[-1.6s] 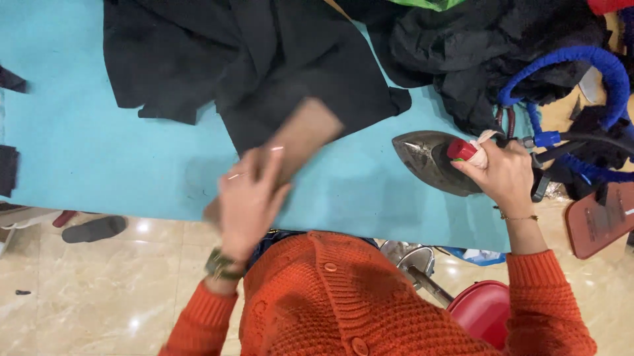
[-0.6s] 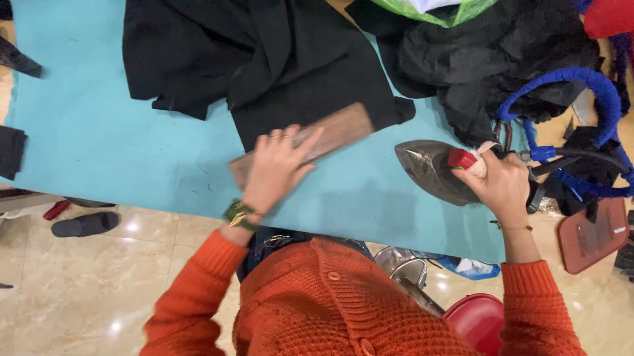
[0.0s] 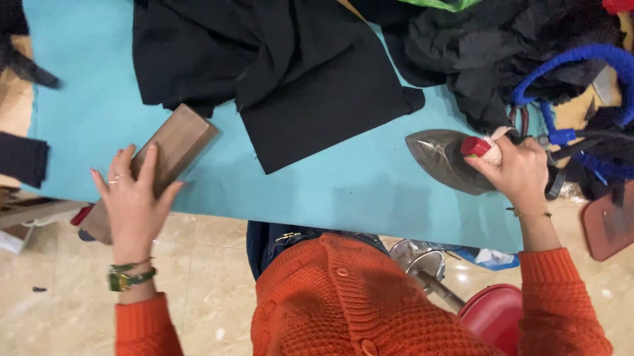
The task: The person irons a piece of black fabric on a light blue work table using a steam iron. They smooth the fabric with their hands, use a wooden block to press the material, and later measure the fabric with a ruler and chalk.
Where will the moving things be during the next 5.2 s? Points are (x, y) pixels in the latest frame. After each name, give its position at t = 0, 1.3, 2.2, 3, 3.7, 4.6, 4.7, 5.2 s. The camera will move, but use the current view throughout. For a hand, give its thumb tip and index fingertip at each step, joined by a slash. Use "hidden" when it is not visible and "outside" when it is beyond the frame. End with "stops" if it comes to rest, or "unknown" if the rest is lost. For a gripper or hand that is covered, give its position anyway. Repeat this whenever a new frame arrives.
wooden pressing block: (151, 173) (229, 125) (229, 125) (229, 125) (229, 125) (142, 177) stops
steam iron with red handle: (479, 163) (488, 164) (488, 164) (488, 164) (462, 170) (345, 150) (339, 149) (351, 144)
reddish-brown iron rest pad: (610, 223) outside (596, 211) (582, 212) stops
left hand: (182, 182)/(152, 147) (368, 159)/(359, 125) (369, 157)/(361, 125) (361, 157)/(352, 126) (242, 212)/(216, 194) (185, 167)/(135, 146) stops
right hand: (466, 159)/(496, 142) (586, 231)/(582, 230) (573, 208)/(579, 209) outside (445, 176)/(468, 155) (312, 176)/(335, 149) (303, 181)/(323, 149) (318, 170)/(341, 143)

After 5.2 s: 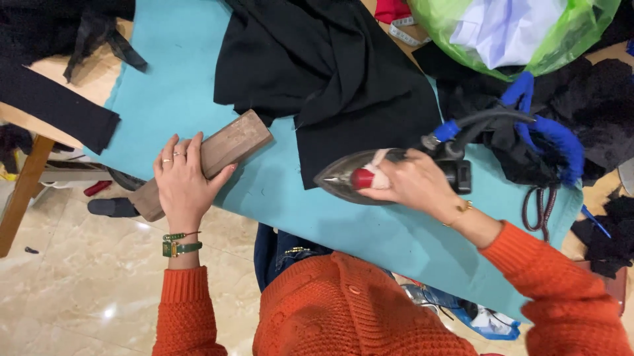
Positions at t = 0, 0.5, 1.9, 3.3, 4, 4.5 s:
wooden pressing block: (201, 165) (202, 165) (195, 171) (391, 169) (381, 170) (379, 168)
steam iron with red handle: (391, 177) (407, 175) (371, 183) (624, 312) (620, 313) (604, 309)
left hand: (235, 165)/(200, 135) (236, 166)/(200, 138) (233, 177)/(198, 133) (412, 185)/(419, 148) (402, 189)/(413, 148) (393, 189)/(410, 150)
right hand: (359, 194)/(385, 174) (376, 191)/(403, 175) (341, 212)/(360, 180) outside/(632, 312) outside unknown

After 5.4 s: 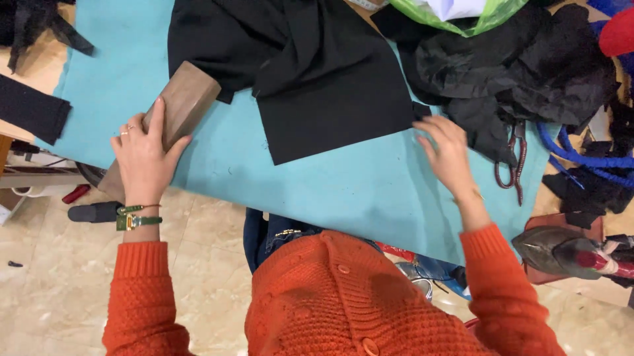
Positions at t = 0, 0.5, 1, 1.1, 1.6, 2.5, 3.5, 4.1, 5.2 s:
left hand: (188, 136)/(160, 100) (273, 149)/(270, 136) (290, 145)/(283, 133) (290, 144)/(283, 136) (290, 153)/(288, 154) (289, 149)/(288, 150) (324, 183)/(314, 147) (339, 183)/(329, 145) (413, 166)/(408, 130)
right hand: (420, 138)/(418, 125) (391, 112)/(388, 97) (395, 114)/(396, 110) (398, 116)/(398, 112) (410, 136)/(406, 129) (409, 118)/(411, 114) (357, 159)/(361, 127) (376, 176)/(394, 152) (505, 191)/(539, 171)

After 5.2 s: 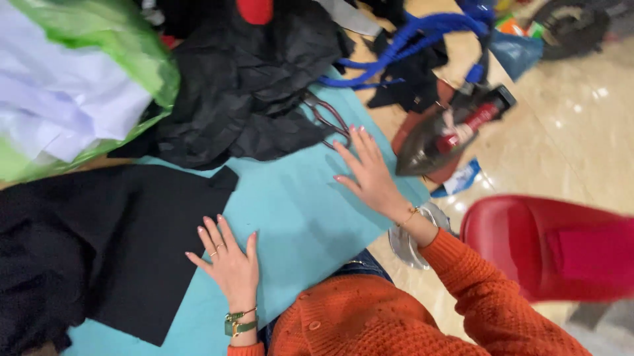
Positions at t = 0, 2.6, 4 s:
left hand: (254, 234)/(218, 217) (232, 235)/(193, 230) (192, 347)/outside
right hand: (333, 176)/(333, 142) outside (213, 278)/(182, 262)

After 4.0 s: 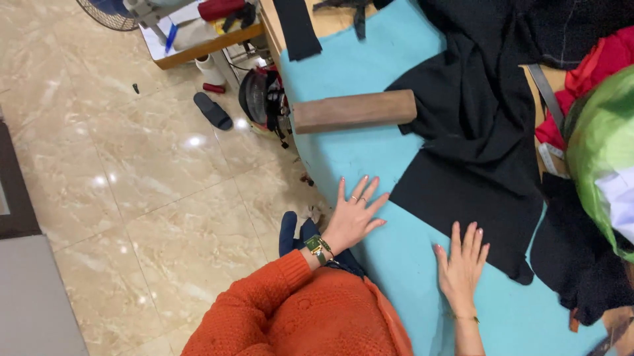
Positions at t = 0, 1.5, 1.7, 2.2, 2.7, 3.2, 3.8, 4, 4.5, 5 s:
black fabric offcut: (575, 252) (575, 252) (575, 252) (575, 252) (575, 252) (612, 272) outside stops
white tailor's chalk: hidden hidden hidden hidden hidden (565, 268) (565, 263) (566, 264) (615, 297) (619, 329)
clear plastic ruler: (629, 280) (629, 280) (629, 280) (629, 280) (629, 280) (629, 280) (629, 280) (629, 280) (629, 280) (622, 294)
left hand: (386, 222)/(389, 194) (390, 226)/(403, 199) (415, 245)/(432, 218) (444, 258)/(463, 230) (475, 272)/(493, 246) (480, 272)/(496, 246) (473, 260)/(487, 234) (456, 256)/(464, 228) (413, 237)/(416, 208) (402, 233)/(403, 203)
right hand: (438, 247)/(457, 224) (444, 238)/(471, 222) (453, 238)/(481, 227) (493, 331)/(526, 335) (543, 327)/(581, 330) outside (569, 267)/(587, 271) (563, 257)/(591, 264) (608, 283)/(619, 295) (615, 317)/(618, 321)

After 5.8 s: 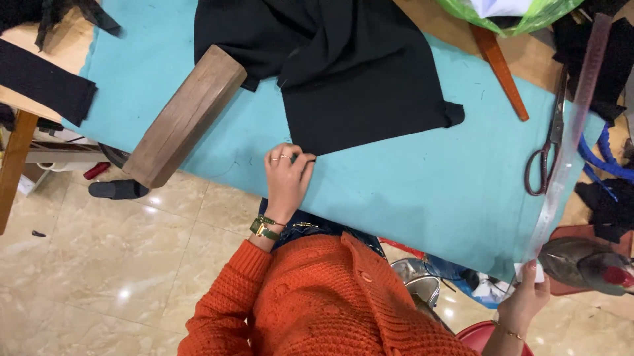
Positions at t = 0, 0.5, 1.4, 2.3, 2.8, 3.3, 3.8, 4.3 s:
white tailor's chalk: (528, 271) (453, 283) (426, 304) (430, 110) (424, 130) (440, 122) (434, 123) (426, 131)
clear plastic ruler: (570, 143) (436, 156) (403, 178) (416, 185) (411, 202) (415, 199) (420, 184) (419, 185)
left hand: (310, 158)/(311, 157) (329, 158)/(325, 141) (409, 165)/(411, 126) (416, 165)/(408, 124) (403, 180)/(390, 134) (408, 179)/(400, 131) (422, 173)/(414, 124) (420, 173)/(414, 124)
right hand: (532, 263)/(528, 262) (455, 276)/(454, 276) (421, 297)/(419, 296) (431, 110)/(439, 106) (428, 129)/(434, 127) (444, 121)/(452, 121) (442, 120)/(452, 109) (434, 124)/(437, 112)

